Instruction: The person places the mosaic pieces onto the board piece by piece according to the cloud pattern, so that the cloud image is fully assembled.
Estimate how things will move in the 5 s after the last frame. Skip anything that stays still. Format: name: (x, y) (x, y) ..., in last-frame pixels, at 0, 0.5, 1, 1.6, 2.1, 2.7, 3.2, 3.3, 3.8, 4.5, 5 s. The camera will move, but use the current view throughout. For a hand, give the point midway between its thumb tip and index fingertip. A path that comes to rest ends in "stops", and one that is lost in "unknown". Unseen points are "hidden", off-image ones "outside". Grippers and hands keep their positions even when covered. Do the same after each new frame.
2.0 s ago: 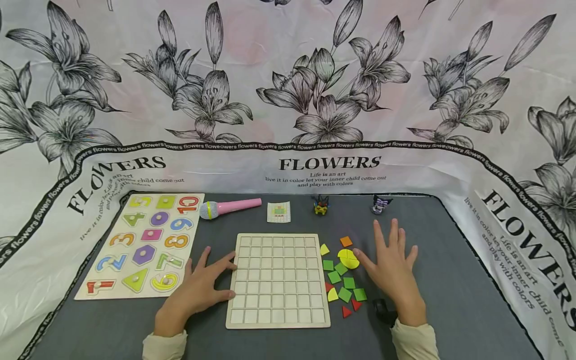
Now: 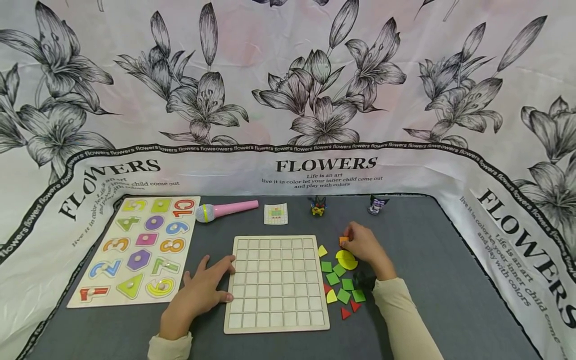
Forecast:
orange square mosaic piece: (344, 241) (315, 242) (285, 249) (274, 252) stops
yellow quarter-circle mosaic piece: (322, 251) (322, 251) (322, 251) (322, 251) (322, 251) (322, 251) (322, 251) (322, 251) (324, 251) (305, 244) (290, 248)
right hand: (347, 239) (322, 239) (291, 247) (281, 248) (280, 250) (310, 246) (330, 248) (328, 248) (328, 251) (312, 243) (297, 245)

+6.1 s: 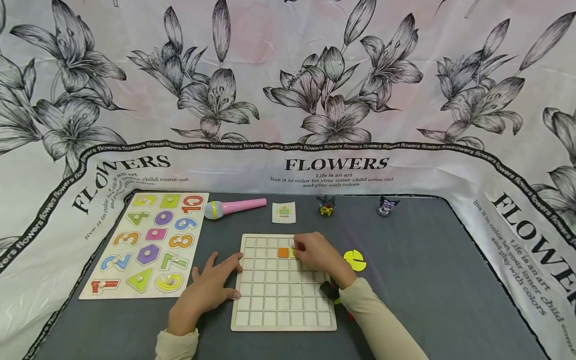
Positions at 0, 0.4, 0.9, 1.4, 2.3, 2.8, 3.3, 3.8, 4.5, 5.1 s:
yellow quarter-circle mosaic piece: (358, 256) (358, 256) (358, 255) (357, 254) (360, 252) (354, 249) (318, 258) (305, 263) stops
right hand: (300, 253) (308, 251) (349, 247) (360, 253) (365, 251) (359, 246) (324, 255) (311, 260) (310, 263) (324, 257)

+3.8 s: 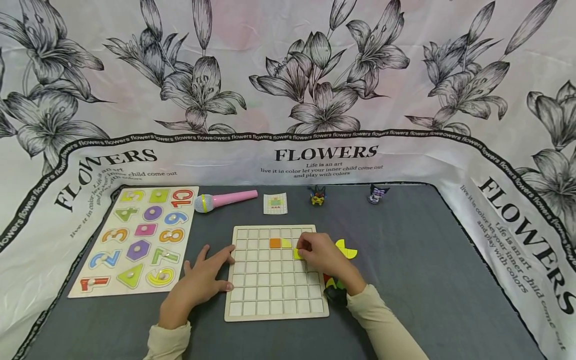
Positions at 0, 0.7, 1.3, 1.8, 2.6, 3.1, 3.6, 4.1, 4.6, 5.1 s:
yellow quarter-circle mosaic piece: (351, 253) (351, 253) (351, 253) (351, 253) (356, 250) (330, 247) (302, 265) (297, 265) stops
right hand: (302, 251) (301, 253) (316, 247) (352, 242) (359, 250) (335, 245) (307, 262) (301, 262) stops

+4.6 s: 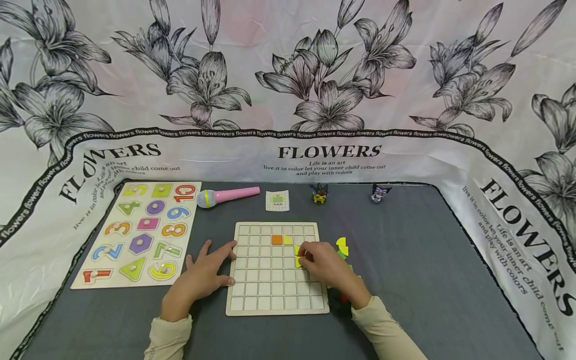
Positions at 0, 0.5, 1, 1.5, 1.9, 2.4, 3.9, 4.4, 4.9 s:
yellow quarter-circle mosaic piece: (331, 283) (331, 283) (331, 283) (331, 283) (330, 284) (331, 285) (271, 244) (264, 240) (264, 243)
right hand: (302, 258) (302, 258) (319, 265) (336, 281) (335, 282) (335, 284) (277, 241) (269, 237) (271, 237)

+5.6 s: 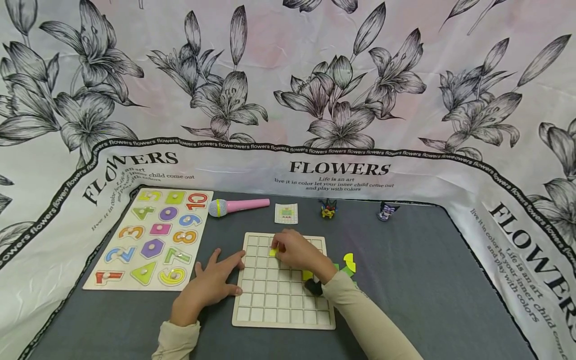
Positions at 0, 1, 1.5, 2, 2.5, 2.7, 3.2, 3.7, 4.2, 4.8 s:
yellow quarter-circle mosaic piece: (348, 257) (348, 257) (348, 257) (348, 257) (348, 257) (349, 258) (350, 257) (334, 252) (307, 249) (270, 255)
right hand: (280, 250) (284, 249) (314, 251) (349, 252) (354, 257) (352, 257) (354, 256) (339, 249) (313, 246) (277, 251)

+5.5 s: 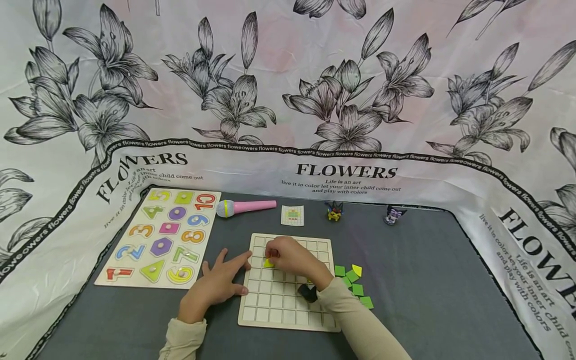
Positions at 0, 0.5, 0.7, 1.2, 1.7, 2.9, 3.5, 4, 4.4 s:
right hand: (274, 258) (273, 258) (272, 259) (278, 263) (302, 262) (358, 269) (363, 275) (363, 269) (342, 258)

